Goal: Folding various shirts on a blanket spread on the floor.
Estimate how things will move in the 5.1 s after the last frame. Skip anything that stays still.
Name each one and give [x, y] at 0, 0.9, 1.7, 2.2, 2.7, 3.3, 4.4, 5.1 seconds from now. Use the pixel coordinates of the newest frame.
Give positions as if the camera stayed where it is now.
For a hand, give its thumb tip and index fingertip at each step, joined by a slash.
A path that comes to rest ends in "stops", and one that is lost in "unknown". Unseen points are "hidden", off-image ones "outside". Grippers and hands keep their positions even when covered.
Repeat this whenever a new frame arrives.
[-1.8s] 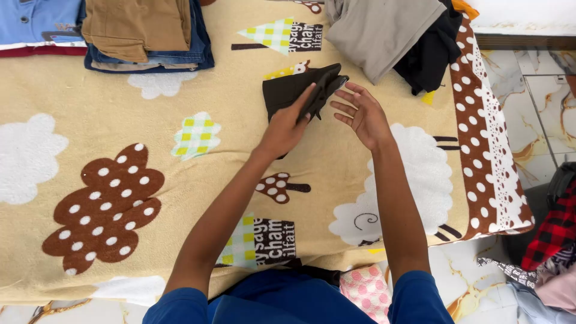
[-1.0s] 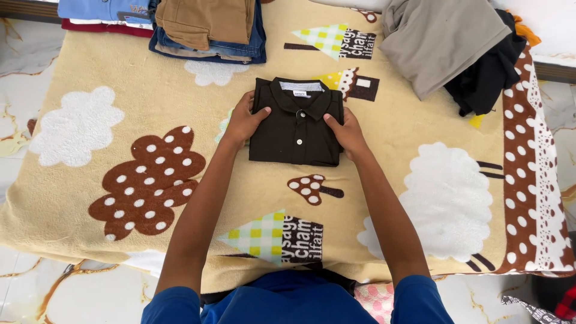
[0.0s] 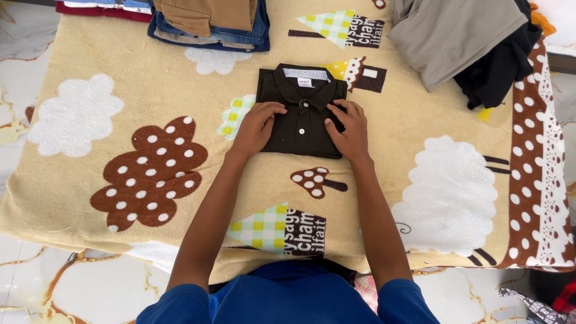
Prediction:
dark olive polo shirt: [301, 111] [302, 111] [302, 111] [302, 111] [302, 111] [300, 112] [303, 101] [304, 98]
left hand: [272, 117]/[283, 111] [256, 119]/[253, 115] [208, 110]/[202, 110] [299, 143]/[299, 119] [294, 121]/[281, 98] [267, 85]/[265, 69] [276, 68]/[269, 65] [270, 64]/[264, 54]
right hand: [327, 121]/[328, 107] [334, 118]/[332, 109] [335, 119]/[334, 110] [309, 135]/[310, 122] [316, 125]/[330, 104] [340, 98]/[344, 85] [343, 74]/[343, 72] [340, 83]/[350, 65]

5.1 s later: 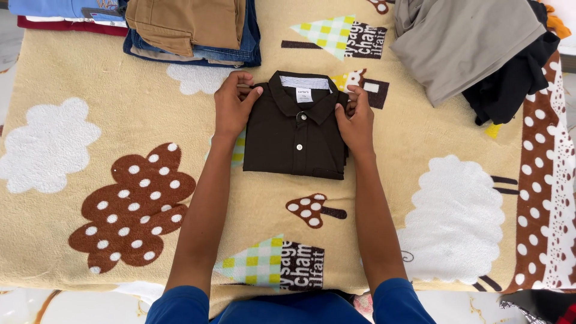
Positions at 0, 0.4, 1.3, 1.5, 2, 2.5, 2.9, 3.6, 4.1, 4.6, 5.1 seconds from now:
left hand: [261, 88]/[253, 77] [260, 95]/[251, 98] [257, 117]/[244, 108] [258, 147]/[248, 135] [256, 160]/[250, 149] [258, 171]/[251, 155] [268, 173]/[255, 151] [289, 158]/[270, 130] [280, 123]/[263, 97] [280, 128]/[262, 100] [277, 129]/[259, 100]
right hand: [337, 106]/[348, 87] [336, 115]/[345, 107] [338, 127]/[346, 126] [333, 157]/[341, 169] [339, 155]/[346, 171] [337, 161]/[344, 174] [334, 163]/[346, 167] [310, 160]/[325, 134] [311, 133]/[328, 109] stops

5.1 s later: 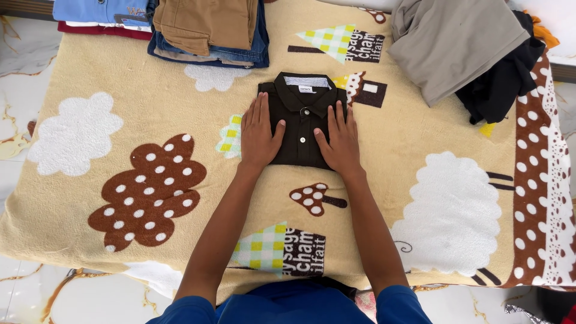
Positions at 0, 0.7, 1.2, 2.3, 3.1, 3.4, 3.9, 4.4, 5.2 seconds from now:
dark olive polo shirt: [301, 121] [301, 121] [299, 121] [243, 133] [140, 93] [112, 40] outside stops
left hand: [283, 122]/[266, 95] [303, 108]/[286, 82] [287, 106]/[265, 80] [196, 144]/[192, 119] [80, 111]/[64, 79] [44, 45]/[24, 8] outside [100, 3]/outside [173, 112]/[159, 93]
right hand: [316, 129]/[331, 107] [312, 106]/[327, 86] [313, 117]/[332, 92] [274, 131]/[279, 110] [175, 93]/[181, 70] [132, 45]/[133, 31] outside [121, 9]/outside [177, 125]/[176, 98]

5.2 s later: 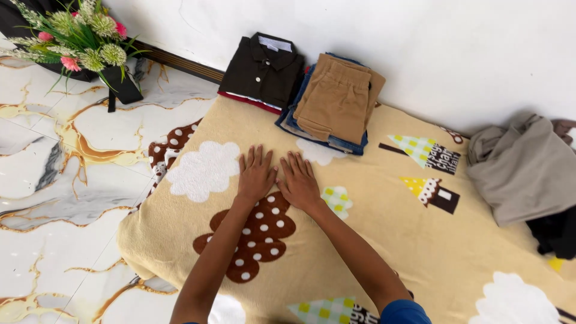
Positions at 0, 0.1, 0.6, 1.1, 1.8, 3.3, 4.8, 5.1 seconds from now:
gray-beige garment: [524, 171] [524, 171] [524, 171] [524, 171] [524, 171] [514, 182] [487, 156] [487, 156]
black garment: [554, 234] [554, 234] [554, 234] [554, 234] [554, 234] [554, 234] [562, 205] [556, 205]
left hand: [276, 168]/[270, 150] [282, 179]/[275, 161] [340, 222]/[338, 206] [434, 256]/[437, 244] [502, 216]/[494, 183] [486, 189]/[478, 175] [545, 244]/[571, 235] [534, 219]/[539, 216]
right hand: [278, 180]/[283, 158] [286, 191]/[292, 169] [342, 247]/[356, 224] [423, 272]/[446, 258] [526, 242]/[547, 236] [528, 232]/[535, 226] [555, 256]/outside [566, 261]/outside

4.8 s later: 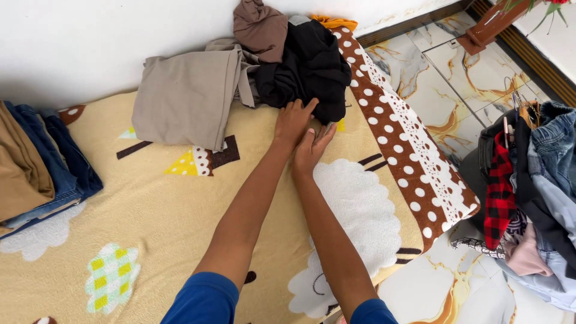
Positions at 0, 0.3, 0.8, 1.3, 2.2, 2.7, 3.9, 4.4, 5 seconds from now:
black garment: [308, 70] [303, 75] [286, 105] [279, 113] [273, 117] [283, 137] [294, 95] stops
orange shirt: [336, 22] [336, 22] [336, 22] [336, 22] [336, 22] [336, 22] [326, 22] [320, 42] [302, 114]
left hand: [311, 118]/[317, 97] [286, 108]/[290, 101] [240, 126]/[247, 124] [240, 139]/[245, 134] [301, 108]/[300, 101] [307, 55]/[303, 43] [316, 47]/[317, 25] [300, 53]/[302, 50] [288, 116]/[284, 106]
right hand: [311, 130]/[335, 122] [318, 128]/[337, 122] [319, 129]/[332, 118] [307, 129]/[315, 118] [314, 122]/[311, 117] [328, 75]/[330, 69] [324, 37]/[325, 34] [330, 67]/[347, 45] [307, 139]/[308, 116]

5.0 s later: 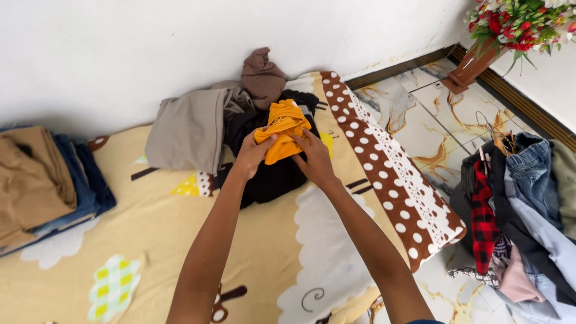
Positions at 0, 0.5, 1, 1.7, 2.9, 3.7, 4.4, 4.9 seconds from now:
orange shirt: [284, 131] [217, 188] [130, 275] [97, 312] [111, 286] [109, 255] [97, 268] [95, 292]
left hand: [276, 135]/[274, 127] [135, 204]/[148, 196] [57, 307]/[63, 294] outside/[51, 320] [37, 316]/outside outside [81, 303]/[53, 291] outside
right hand: [293, 155]/[294, 134] [287, 176]/[277, 173] [225, 236]/[216, 212] [201, 259]/[181, 254] [173, 242]/[176, 232] [142, 234]/[147, 186] [169, 257]/[163, 224] [209, 265]/[206, 259]

